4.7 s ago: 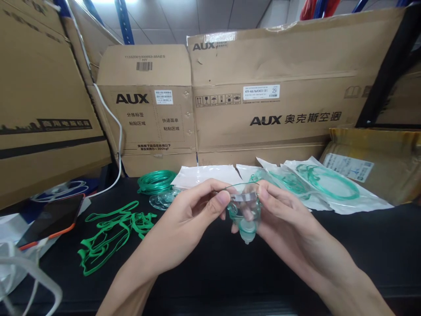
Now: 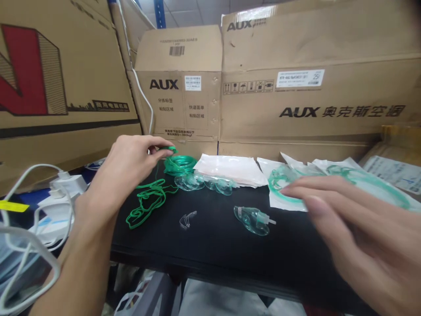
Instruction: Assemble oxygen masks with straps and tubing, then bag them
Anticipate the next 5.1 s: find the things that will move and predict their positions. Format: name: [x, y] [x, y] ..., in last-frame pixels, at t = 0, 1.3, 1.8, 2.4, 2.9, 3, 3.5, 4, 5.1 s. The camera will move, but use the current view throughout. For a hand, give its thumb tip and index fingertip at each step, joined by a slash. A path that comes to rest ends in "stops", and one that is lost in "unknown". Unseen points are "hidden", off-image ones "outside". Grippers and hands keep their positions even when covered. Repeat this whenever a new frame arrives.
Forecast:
clear green oxygen mask: [252, 219] [252, 219] [252, 219] [252, 219] [255, 230] [255, 227] [262, 188] [267, 186] [272, 186]
green elastic strap: [170, 151] [197, 152] [217, 164] [240, 200] [237, 203] [235, 204] [249, 187] [250, 191] [253, 189]
left hand: [173, 152]/[174, 151] [187, 169]/[180, 173] [163, 175]/[162, 179] [160, 176]/[166, 164] [210, 200]/[217, 201] [209, 200]/[213, 204] [248, 180]/[244, 183] [258, 177]/[253, 174] [263, 180]/[259, 172]

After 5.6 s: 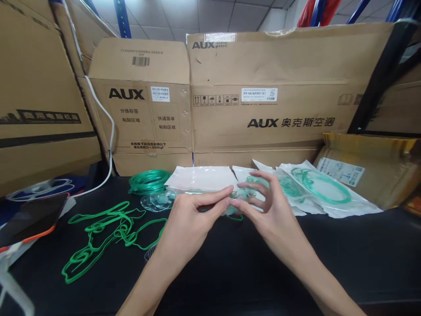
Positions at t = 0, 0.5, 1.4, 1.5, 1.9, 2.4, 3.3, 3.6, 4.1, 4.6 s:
clear green oxygen mask: [242, 200] [235, 203] [223, 191] [219, 190] [221, 191] [247, 212] [250, 215] stops
green elastic strap: [235, 212] [230, 206] [221, 199] [220, 200] [211, 208] [222, 210] [233, 218] [224, 233] [224, 228] [223, 232]
left hand: [233, 201]/[234, 188] [232, 199]/[234, 185] [215, 192]/[218, 176] [211, 189]/[213, 174] [213, 187]/[214, 177] [208, 196]/[217, 191] [223, 222]/[224, 226] [230, 216]/[231, 221] [233, 210]/[236, 212] [230, 212]/[235, 215]
right hand: [235, 199]/[252, 178] [242, 198]/[236, 198] [236, 216]/[232, 223] [236, 222]/[232, 229] [234, 211]/[235, 207] [247, 206]/[247, 192] [251, 220]/[245, 198] [254, 222]/[247, 200] [253, 216]/[246, 195] [256, 220]/[247, 195]

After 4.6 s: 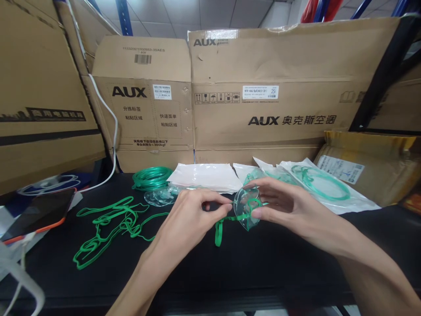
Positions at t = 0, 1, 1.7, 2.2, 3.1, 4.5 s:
clear green oxygen mask: [248, 208] [241, 212] [247, 215] [251, 219] [254, 213] [243, 228]
green elastic strap: [222, 224] [222, 229] [236, 222] [239, 223] [224, 224] [228, 222]
left hand: [229, 206]/[233, 209] [225, 208]/[235, 206] [234, 204]/[239, 198] [238, 206]/[243, 202] [237, 197]/[244, 200] [233, 208]/[241, 213]
right hand: [253, 213]/[245, 190] [239, 227]/[233, 204] [246, 199]/[239, 199] [246, 200]/[245, 206] [250, 194]/[247, 200] [269, 179]/[270, 184]

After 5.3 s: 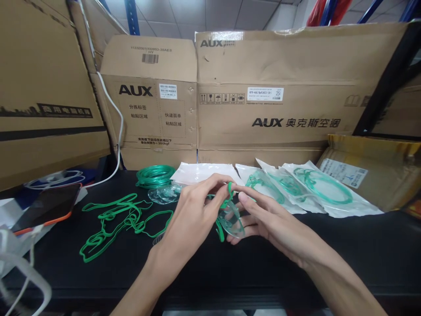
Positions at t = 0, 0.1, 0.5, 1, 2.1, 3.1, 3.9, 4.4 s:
clear green oxygen mask: [232, 218] [233, 215] [241, 193] [256, 203] [252, 216] [246, 222] stops
green elastic strap: [225, 211] [225, 210] [234, 195] [232, 199] [226, 226] [228, 244] stops
left hand: [229, 188]/[235, 190] [230, 188]/[237, 191] [232, 184]/[232, 178] [213, 186]/[224, 182] [208, 232]/[205, 232] [165, 173]/[164, 171] [165, 157]/[162, 163] [165, 168]/[161, 169]
right hand: [241, 194]/[226, 189] [238, 199]/[226, 185] [246, 190]/[247, 175] [247, 194]/[239, 187] [244, 215]/[245, 204] [238, 228]/[239, 215] stops

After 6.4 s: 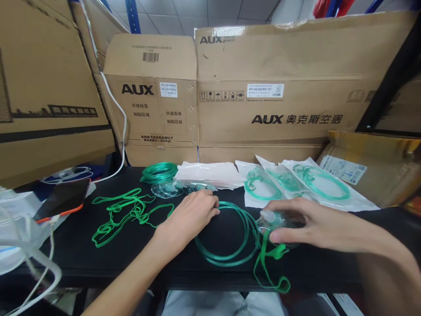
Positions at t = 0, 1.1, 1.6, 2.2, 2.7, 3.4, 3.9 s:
clear green oxygen mask: hidden [288, 201] [283, 211] [277, 225] [256, 230] [246, 204] [246, 208]
green elastic strap: hidden [271, 230] [274, 239] [278, 253] [252, 271] [238, 235] [236, 237]
coil of green tubing: [227, 233] [220, 246] [223, 252] [227, 247] [219, 244] [223, 241] [222, 240]
left hand: [218, 210]/[216, 210] [201, 217]/[200, 217] [228, 215]/[232, 218] [229, 209]/[227, 207] [220, 202]/[222, 205] [223, 200]/[228, 200] [227, 202]/[230, 202]

